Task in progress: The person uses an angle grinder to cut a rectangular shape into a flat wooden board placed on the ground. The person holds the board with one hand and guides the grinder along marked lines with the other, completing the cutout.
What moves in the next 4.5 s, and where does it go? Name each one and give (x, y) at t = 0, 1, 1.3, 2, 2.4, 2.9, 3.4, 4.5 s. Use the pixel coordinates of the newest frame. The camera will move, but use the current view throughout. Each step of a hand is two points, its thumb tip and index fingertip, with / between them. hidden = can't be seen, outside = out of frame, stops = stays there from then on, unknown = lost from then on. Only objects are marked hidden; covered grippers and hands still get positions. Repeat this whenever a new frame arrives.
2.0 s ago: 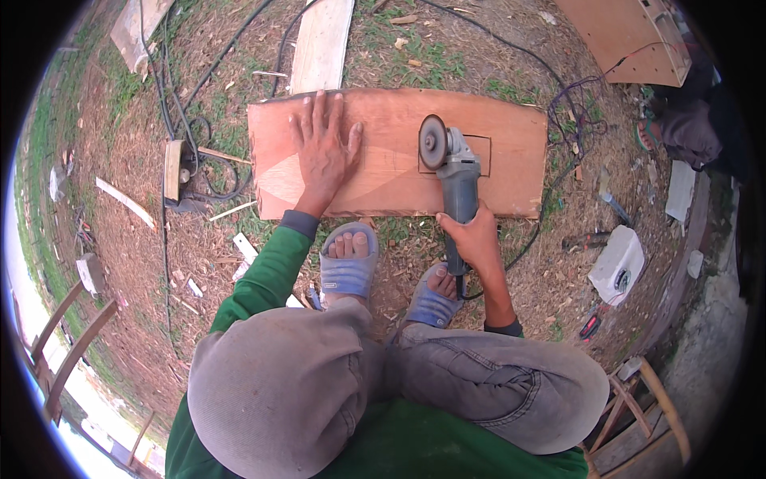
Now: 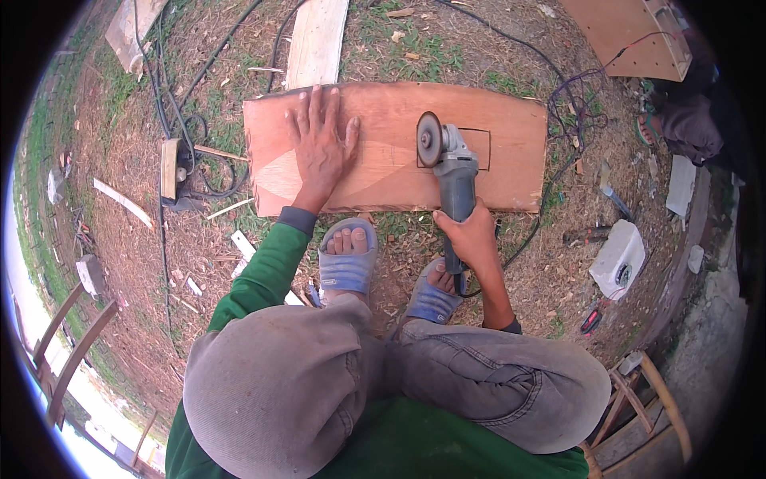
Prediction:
angle grinder: (455, 181) (454, 186) (454, 187) (453, 192) (455, 183) (453, 185) (477, 207) (514, 234)
right hand: (437, 213)/(459, 210) (437, 220)/(458, 217) (436, 222)/(460, 218) (434, 224)/(458, 218) (436, 218)/(461, 214) (433, 218)/(461, 217) (453, 236)/(465, 226) (487, 251)/(497, 244)

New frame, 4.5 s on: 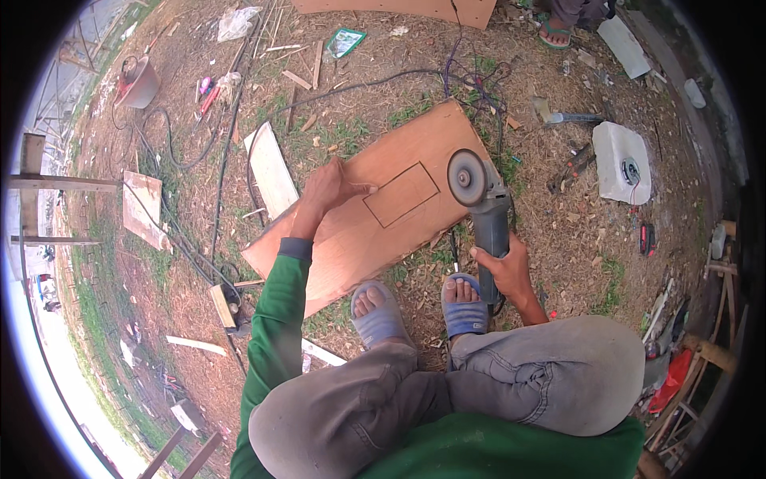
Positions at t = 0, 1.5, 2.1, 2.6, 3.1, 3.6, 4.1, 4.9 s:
angle grinder: (490, 219) (425, 164) (425, 161) (425, 160) (426, 160) (426, 160) (426, 163) (403, 179)
reddish plywood board: (369, 211) (386, 211) (389, 210) stops
left hand: (376, 191)/(342, 170) (357, 209)/(343, 216) (357, 211)/(347, 217) (358, 211)/(346, 219) (358, 211)/(346, 218) (359, 210)/(346, 218) (359, 210)/(346, 218) (355, 210)/(353, 216)
right hand: (474, 248)/(484, 237) (419, 194)/(433, 186) (419, 193)/(437, 186) (424, 190)/(435, 188) (422, 193)/(441, 184) (423, 194)/(440, 190) (423, 195)/(439, 188) (401, 210)/(412, 208)

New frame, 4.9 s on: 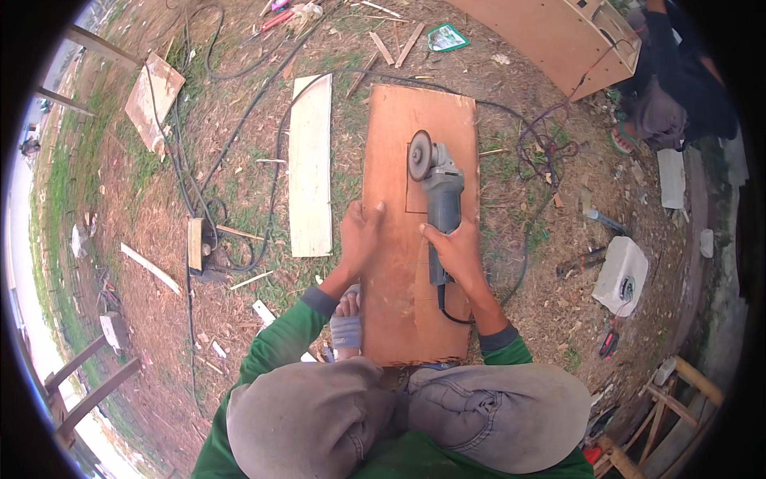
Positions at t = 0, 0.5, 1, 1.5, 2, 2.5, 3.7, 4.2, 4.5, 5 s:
angle grinder: (442, 198) (442, 190) (443, 187) (443, 186) (442, 185) (443, 186) (487, 232) (477, 250) (464, 248) (461, 248)
reddish plywood board: (416, 220) (416, 215) (416, 216) (417, 216) (416, 216) (417, 216) (415, 221) (392, 169) stops
left hand: (380, 203)/(371, 206) (381, 199)/(374, 205) (382, 201)/(372, 206) (383, 202)/(372, 207) (383, 201)/(373, 208) (382, 201)/(372, 207) (391, 185)/(357, 179) (348, 153)/(345, 169) (364, 182)/(335, 174) (369, 197)/(339, 175)
right hand: (426, 227)/(436, 229) (428, 219)/(439, 228) (427, 216)/(442, 227) (426, 218)/(443, 231) (426, 217)/(441, 230) (427, 217)/(441, 229) (464, 252)/(470, 248) (458, 276)/(470, 263) (449, 274)/(462, 262) (447, 274)/(460, 263)

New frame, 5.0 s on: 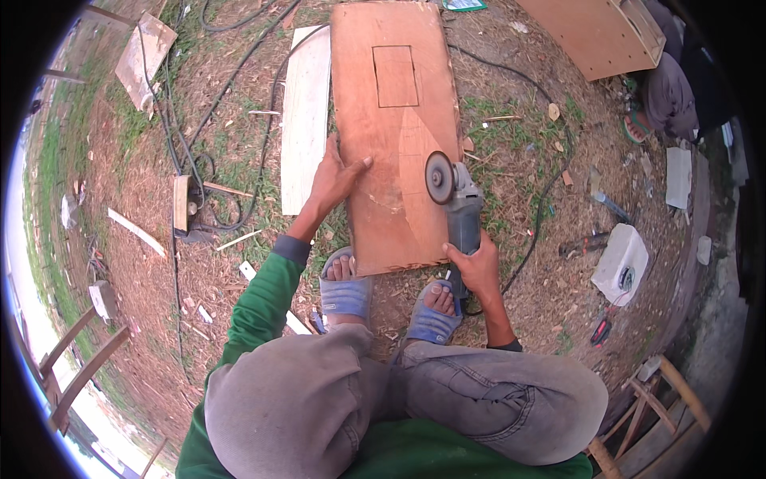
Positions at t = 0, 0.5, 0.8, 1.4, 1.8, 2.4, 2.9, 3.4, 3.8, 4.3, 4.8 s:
angle grinder: (463, 219) (460, 217) (456, 215) (457, 211) (461, 205) (459, 205) (460, 205) (461, 211) (462, 217) (461, 208) (459, 203)

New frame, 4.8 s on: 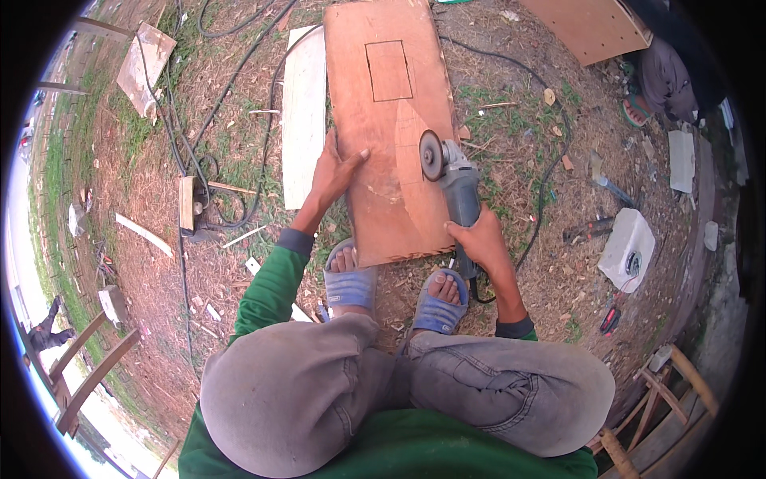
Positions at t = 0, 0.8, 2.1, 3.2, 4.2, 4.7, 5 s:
angle grinder: (460, 192) (459, 194) (468, 202) (463, 216) (460, 212) (458, 208) (457, 205)
reddish plywood board: (393, 127) (392, 127) (393, 126) (413, 127) stops
left hand: (366, 150)/(335, 129) (366, 151)/(333, 129) (366, 147)/(339, 130) (389, 161)/(362, 133) stops
right hand: (448, 225)/(468, 214) (448, 229)/(468, 216) (449, 233)/(464, 221) (449, 245)/(467, 231) (448, 245)/(474, 222) (448, 241)/(474, 219) (447, 238)/(471, 219)

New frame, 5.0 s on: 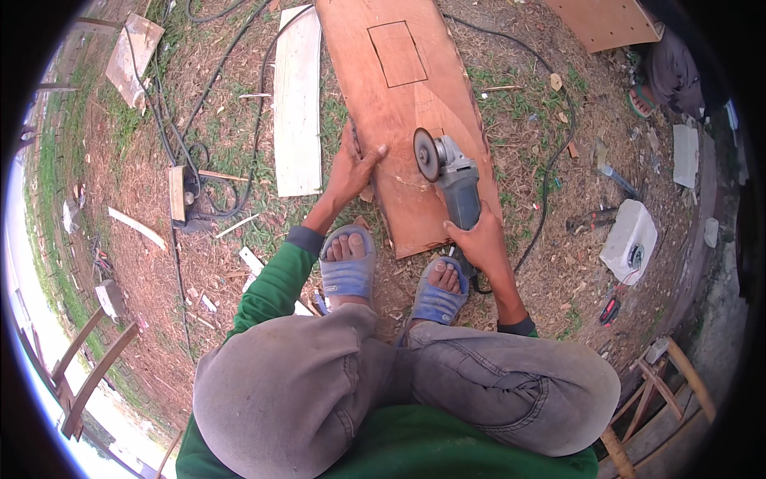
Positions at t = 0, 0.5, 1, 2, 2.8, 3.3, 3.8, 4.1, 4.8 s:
angle grinder: (458, 190) (458, 186) (456, 180) (454, 175) (457, 184) stops

